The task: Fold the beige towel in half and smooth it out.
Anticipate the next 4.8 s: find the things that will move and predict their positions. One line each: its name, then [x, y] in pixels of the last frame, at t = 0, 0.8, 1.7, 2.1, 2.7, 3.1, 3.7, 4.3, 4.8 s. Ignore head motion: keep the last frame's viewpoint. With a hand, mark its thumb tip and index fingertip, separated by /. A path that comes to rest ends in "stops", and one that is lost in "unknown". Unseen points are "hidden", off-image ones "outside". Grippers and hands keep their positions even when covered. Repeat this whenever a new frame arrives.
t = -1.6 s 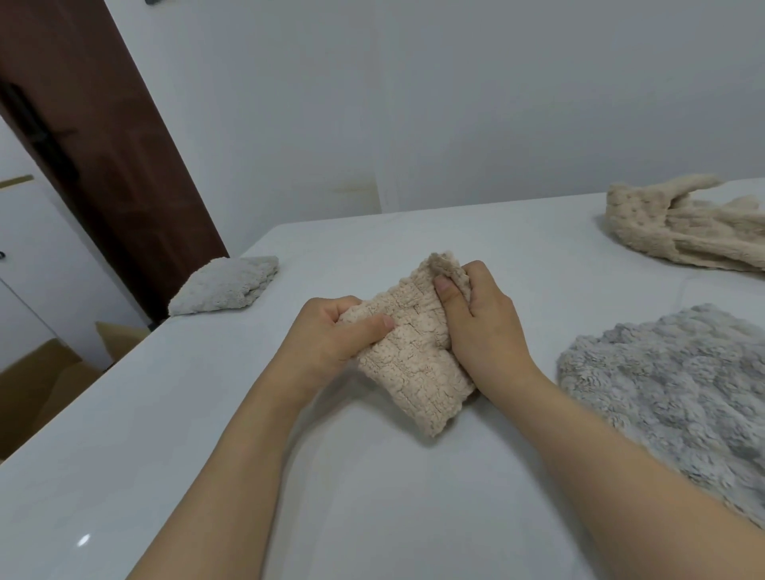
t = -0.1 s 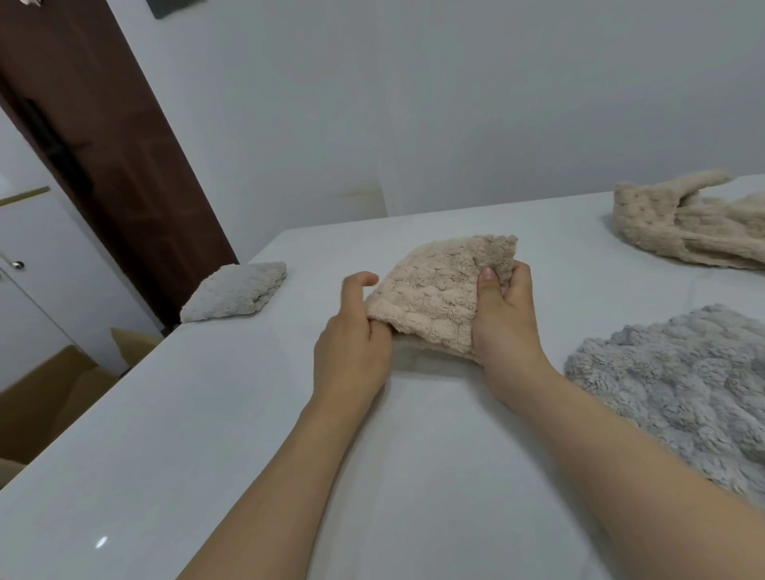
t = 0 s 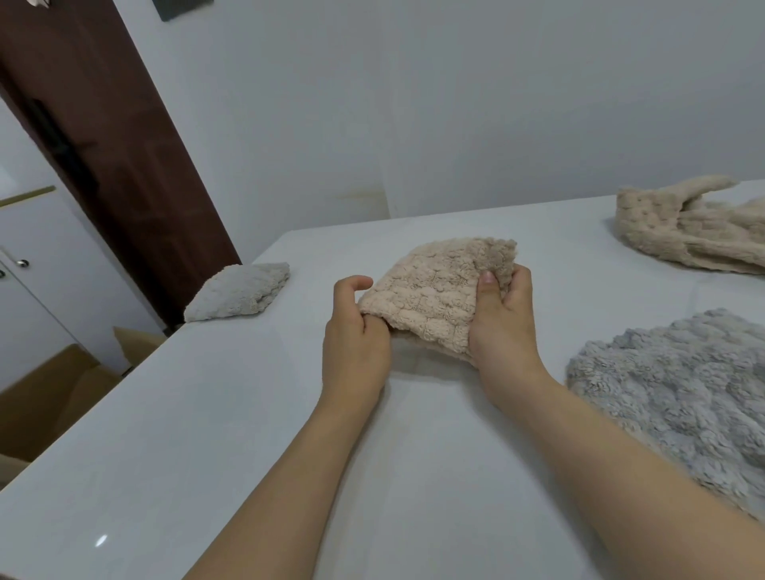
beige textured towel: [440, 295] [436, 292] [396, 328] [403, 324] [458, 262] [455, 209] [468, 218] stops
left hand: [365, 318]/[375, 282] [393, 307]/[391, 299] [351, 278]/[365, 278] [370, 329]/[368, 310] [405, 256]/[409, 243] [420, 213]/[428, 203] [448, 217]/[447, 212] [453, 223]/[446, 217] [520, 222]/[512, 207]
right hand: [490, 269]/[483, 265] [485, 265]/[478, 266] [439, 276]/[435, 293] [441, 302]/[476, 280] [551, 224]/[535, 226] [487, 189]/[481, 172] [492, 214]/[494, 213] [491, 212]/[494, 208] [613, 176]/[628, 168]

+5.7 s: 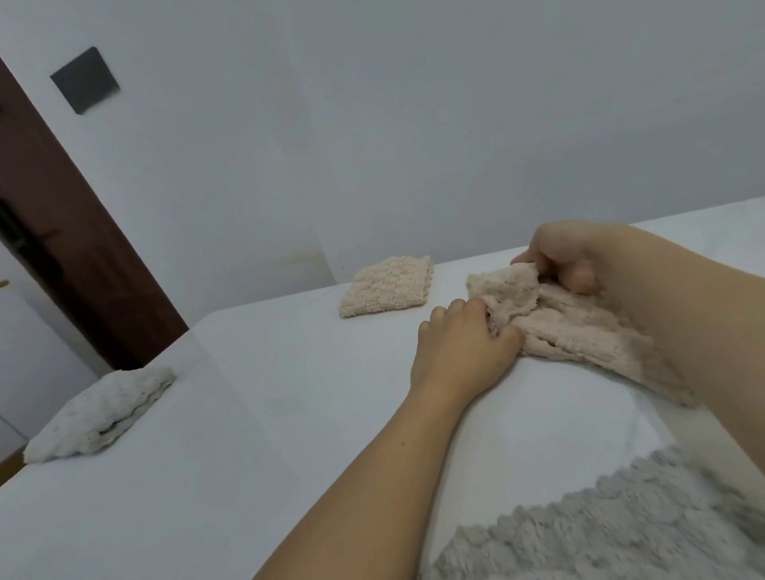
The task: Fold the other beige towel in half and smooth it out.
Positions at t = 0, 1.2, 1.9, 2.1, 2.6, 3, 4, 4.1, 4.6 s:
beige textured towel: [568, 325] outside outside outside outside outside outside outside [257, 572]
left hand: [509, 323]/[490, 330] outside unknown

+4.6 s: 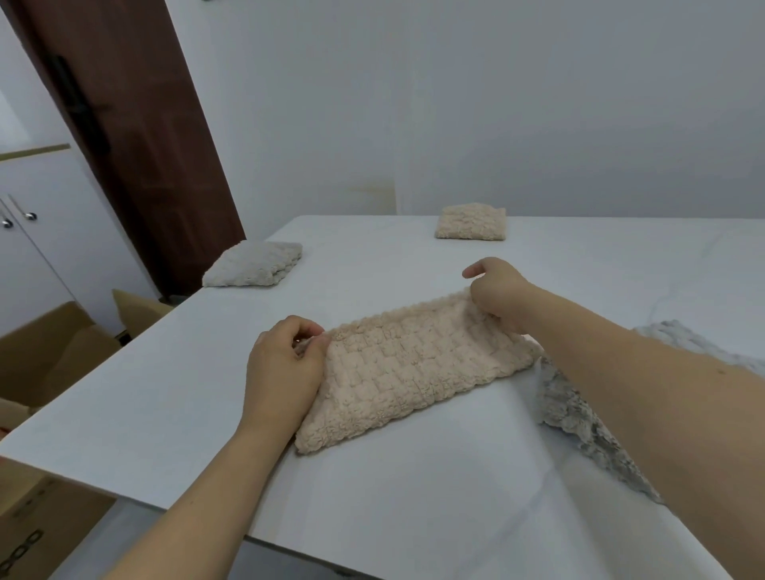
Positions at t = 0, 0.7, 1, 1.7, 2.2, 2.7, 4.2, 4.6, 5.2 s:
beige textured towel: [404, 365] [393, 370] [390, 370] [414, 364] [407, 357] [403, 361] [422, 314] [407, 342] [404, 341]
left hand: [325, 332]/[327, 337] [321, 322]/[321, 339] [324, 326]/[320, 345] [386, 315]/[383, 323] [378, 315]/[384, 318] [393, 360]/[382, 322] [395, 274]/[380, 293] [394, 296]/[380, 310] [396, 300]/[380, 307]
right hand: [483, 289]/[468, 277] [427, 328]/[418, 307] [437, 317]/[426, 300] [442, 323]/[438, 320] [444, 287]/[438, 282] [434, 324]/[428, 300] [490, 270]/[467, 286] [454, 309]/[457, 298] [433, 317]/[422, 305]

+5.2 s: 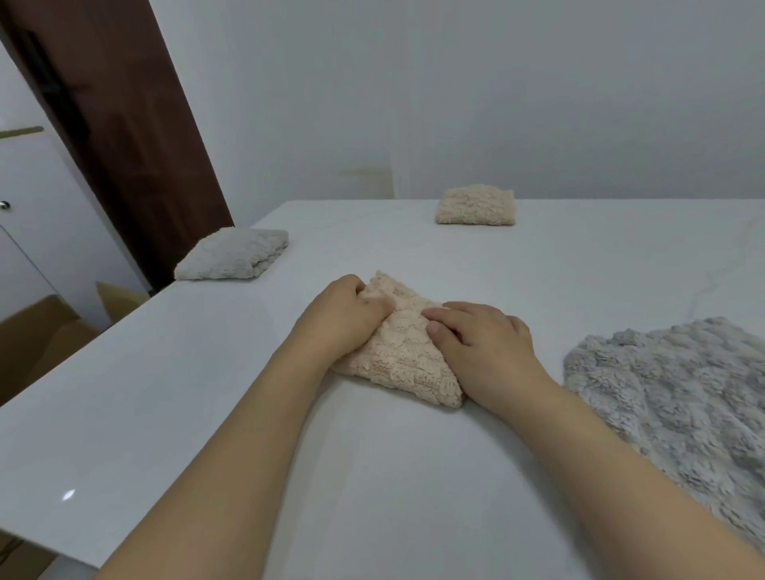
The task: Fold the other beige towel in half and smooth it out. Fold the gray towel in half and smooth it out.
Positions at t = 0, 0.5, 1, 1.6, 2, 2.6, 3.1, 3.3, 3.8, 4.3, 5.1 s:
beige textured towel: [400, 343] [391, 341] [391, 328] [393, 330] [401, 341] [389, 361] [414, 425] [435, 436] [428, 440] outside outside
gray textured towel: [681, 401] [681, 401] [681, 401] [681, 401] [681, 401] [681, 401] [681, 401] [681, 401] [681, 401] [671, 452] [693, 276]
left hand: [392, 295]/[372, 303] [349, 313]/[336, 320] [400, 379]/[392, 354] [398, 392]/[408, 360] [427, 355]/[393, 306] [420, 393]/[358, 341] [386, 477]/[371, 451] [417, 523]/[393, 474] [410, 530]/[382, 450] [651, 373]/[620, 379] [644, 150]/[649, 130]
right hand: [435, 316]/[421, 301] [430, 321]/[415, 312] [441, 326]/[421, 319] [464, 327]/[426, 315] [475, 332]/[467, 314] [432, 331]/[436, 338] [468, 409]/[459, 410] [499, 430]/[484, 420] [537, 409]/[504, 383] outside/[764, 348] outside

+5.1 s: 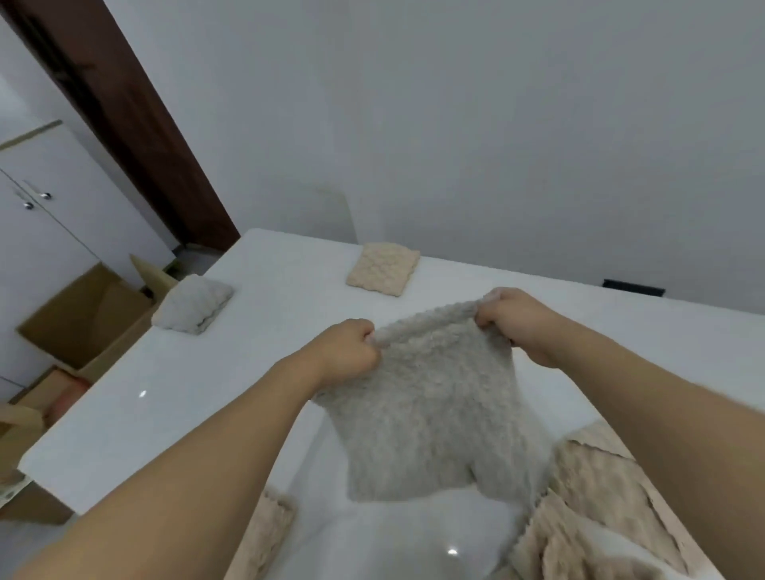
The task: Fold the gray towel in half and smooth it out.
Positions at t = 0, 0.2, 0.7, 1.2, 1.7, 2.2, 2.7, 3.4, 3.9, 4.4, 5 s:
gray textured towel: [430, 407] [438, 293] [474, 347] [484, 398] [470, 388] [492, 387] [475, 390] [468, 393] [463, 384] [476, 373] [471, 366]
left hand: [369, 352]/[361, 350] [361, 265]/[362, 267] [420, 379]/[427, 386] [433, 392]/[432, 400] [425, 353]/[420, 361] [487, 363]/[484, 346] [472, 372]/[465, 340] [424, 367]/[418, 350] [404, 394]/[416, 379] [424, 405]/[439, 400] [440, 394]/[428, 401]
right hand: [483, 324]/[490, 311] [505, 230]/[511, 216] [557, 331]/[554, 324] [562, 372]/[561, 370] [542, 339]/[540, 343] [542, 339]/[545, 338] [528, 338]/[532, 318] [519, 332]/[526, 316] [468, 380]/[474, 351] [484, 366]/[489, 348] [475, 385]/[467, 363]

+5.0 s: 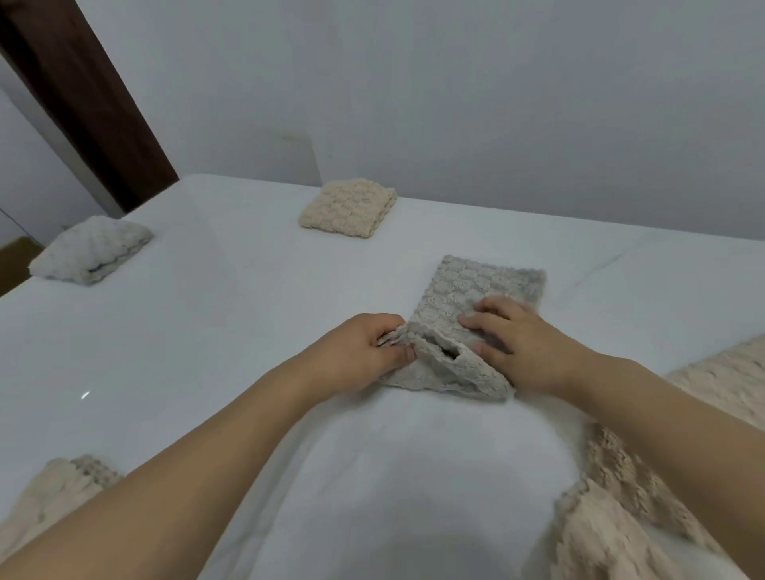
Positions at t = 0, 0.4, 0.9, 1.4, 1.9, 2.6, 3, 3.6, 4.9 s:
gray textured towel: [460, 329] [440, 398] [386, 464] [436, 420] [437, 405] [422, 424] [417, 427] [382, 419] [404, 393]
left hand: [417, 352]/[398, 360] [402, 416]/[377, 422] [352, 433]/[339, 420] [411, 358]/[398, 370] [398, 359]/[397, 356] [356, 432]/[356, 388] [349, 437]/[345, 422] [306, 399]/[306, 381] [361, 376]/[367, 363]
right hand: [468, 341]/[456, 315] [460, 381]/[439, 397] [445, 357]/[423, 448] [461, 376]/[454, 368] [466, 356]/[468, 359] [414, 364]/[423, 326] [410, 362]/[420, 334] [405, 360]/[439, 369] [437, 346]/[456, 346]

